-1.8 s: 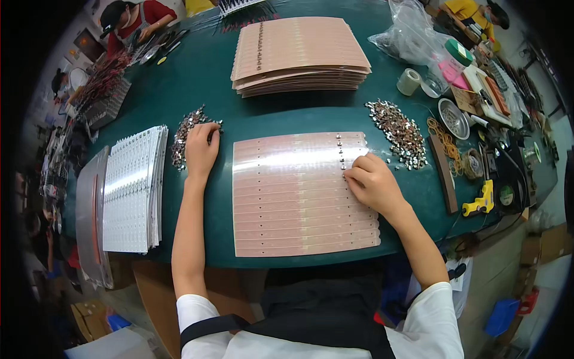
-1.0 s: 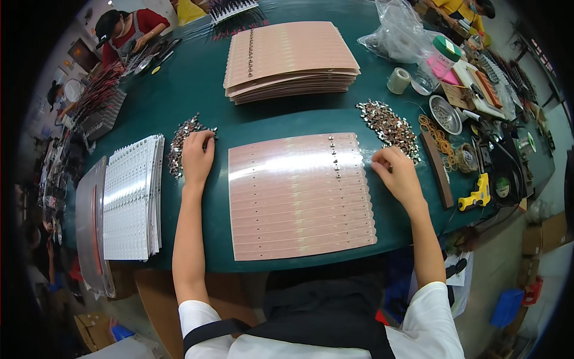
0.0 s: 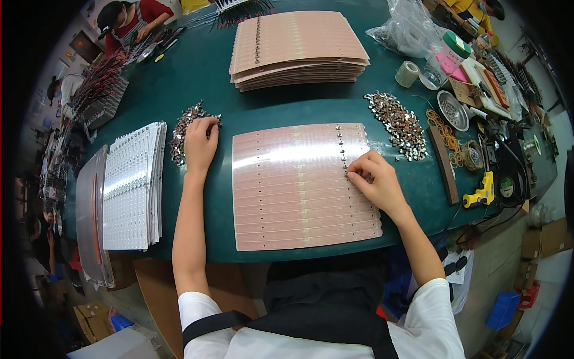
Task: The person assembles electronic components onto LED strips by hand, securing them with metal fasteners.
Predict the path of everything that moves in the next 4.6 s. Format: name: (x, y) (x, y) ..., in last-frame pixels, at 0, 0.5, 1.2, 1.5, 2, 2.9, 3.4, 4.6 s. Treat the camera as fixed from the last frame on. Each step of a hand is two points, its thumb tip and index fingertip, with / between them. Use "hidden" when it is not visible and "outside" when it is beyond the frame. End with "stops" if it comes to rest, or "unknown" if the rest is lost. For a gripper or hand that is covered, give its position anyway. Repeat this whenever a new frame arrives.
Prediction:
small metal clip: hidden hidden hidden (397, 159) (350, 184) stops
small metal clip: hidden hidden hidden hidden hidden hidden (390, 158) (350, 192)
right hand: (351, 176)/(352, 172) (354, 173)/(353, 168) (383, 154)/(382, 150) (400, 163)/(400, 159) (354, 184)/(355, 181) (394, 157)/(394, 153) (391, 161)/(393, 158) (355, 191)/(357, 187)

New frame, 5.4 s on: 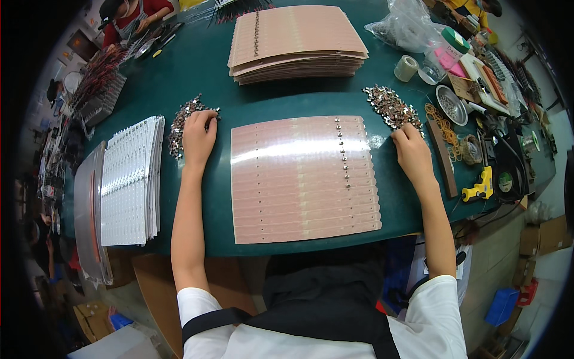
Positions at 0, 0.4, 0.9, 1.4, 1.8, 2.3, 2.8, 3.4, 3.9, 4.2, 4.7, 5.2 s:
small metal clip: hidden hidden hidden hidden (411, 150) (355, 197) (350, 202) stops
small metal clip: hidden hidden hidden hidden hidden hidden hidden hidden hidden (392, 145) (352, 210) (348, 213)
right hand: (396, 140)/(394, 136) (361, 191)/(361, 185) (354, 193)/(355, 190) (351, 197)/(353, 193) (410, 152)/(413, 150) (362, 198)/(362, 193) (355, 202)/(356, 197) (354, 205)/(355, 202) (405, 145)/(404, 141) (394, 151)/(396, 148) (356, 209)/(358, 206) (352, 215)/(355, 211)

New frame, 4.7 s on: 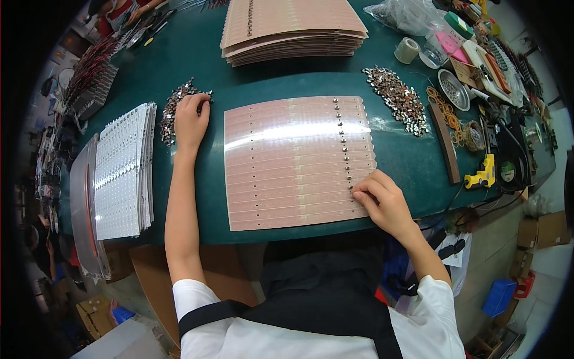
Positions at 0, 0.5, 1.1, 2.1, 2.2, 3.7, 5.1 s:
small metal clip: (352, 194) (349, 198) (354, 198) (354, 198) (354, 198) (353, 207) (352, 207)
right hand: (357, 194)/(359, 190) (353, 200)/(355, 196) (394, 124)/(405, 125) (362, 196)/(362, 190) (362, 200)/(362, 193) (357, 207)/(359, 202) (383, 159)/(384, 154)

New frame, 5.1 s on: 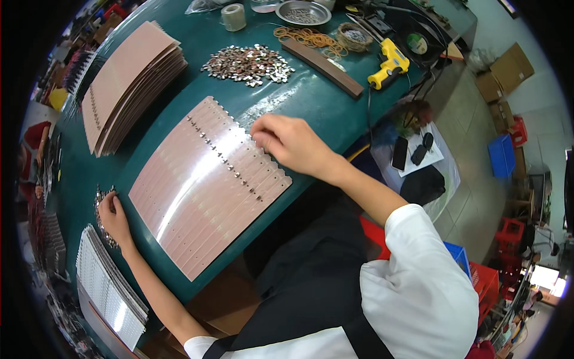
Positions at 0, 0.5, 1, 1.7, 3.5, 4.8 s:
pink LED strip panel: (206, 185) (206, 185) (206, 185) (206, 185) (165, 193) (114, 90)
small metal clip: (253, 136) (273, 193) (273, 200) (271, 207) hidden hidden
left hand: (113, 198)/(111, 192) (114, 198)/(113, 194) (115, 196)/(114, 192) (117, 197)/(115, 193) (144, 261)/(132, 242) (95, 127)/(94, 120)
right hand: (257, 135)/(256, 129) (279, 192)/(274, 185) (279, 196)/(273, 192) (277, 204)/(272, 201) (264, 128)/(247, 107) (203, 8)/(200, 4)

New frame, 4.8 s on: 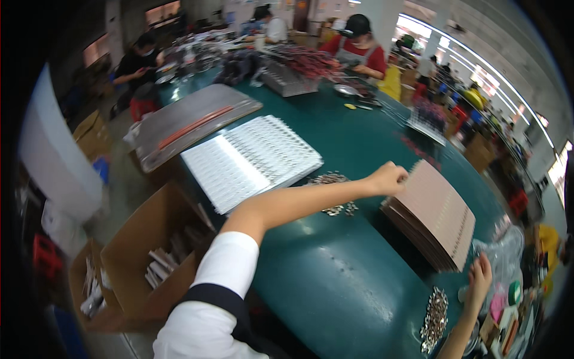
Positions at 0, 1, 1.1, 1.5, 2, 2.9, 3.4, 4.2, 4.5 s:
pink LED strip panel with white face: (251, 160) (238, 160) (236, 157) (212, 108) (315, 243) (344, 306) (333, 311) (342, 301) (342, 301)
left hand: (403, 187)/(406, 180) (255, 194)/(248, 169) (251, 191)/(246, 169) (175, 102)/(178, 95) (293, 171)/(294, 173) (403, 279)/(402, 272) (399, 311)/(404, 300) (367, 339)/(378, 326) (352, 332)/(362, 320)
right hand: (477, 262)/(480, 254) (426, 313)/(424, 305) (425, 311)/(423, 304) (425, 314)/(423, 306) (419, 306)/(408, 299) (399, 320)/(396, 329) (401, 330)/(394, 341) (405, 323)/(397, 346) (406, 323)/(398, 347)

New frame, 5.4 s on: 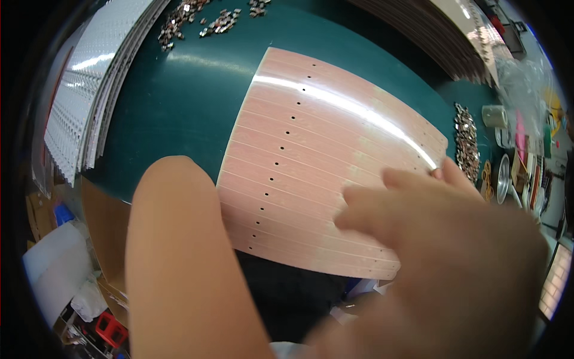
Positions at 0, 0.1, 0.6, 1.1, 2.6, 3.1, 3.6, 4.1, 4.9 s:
small metal clip: hidden hidden hidden hidden hidden hidden (415, 125) (407, 122) (401, 119)
left hand: (349, 243)/(364, 212) (365, 234)/(383, 203) (343, 190)/(384, 152) unknown
right hand: (432, 169)/(429, 205) (434, 176)/(432, 211) (461, 155)/(464, 150) (454, 144)/(459, 143) (450, 147)/(455, 144) (454, 153)/(457, 149) (427, 132)/(429, 126) (417, 127)/(419, 126) (451, 136)/(455, 133)

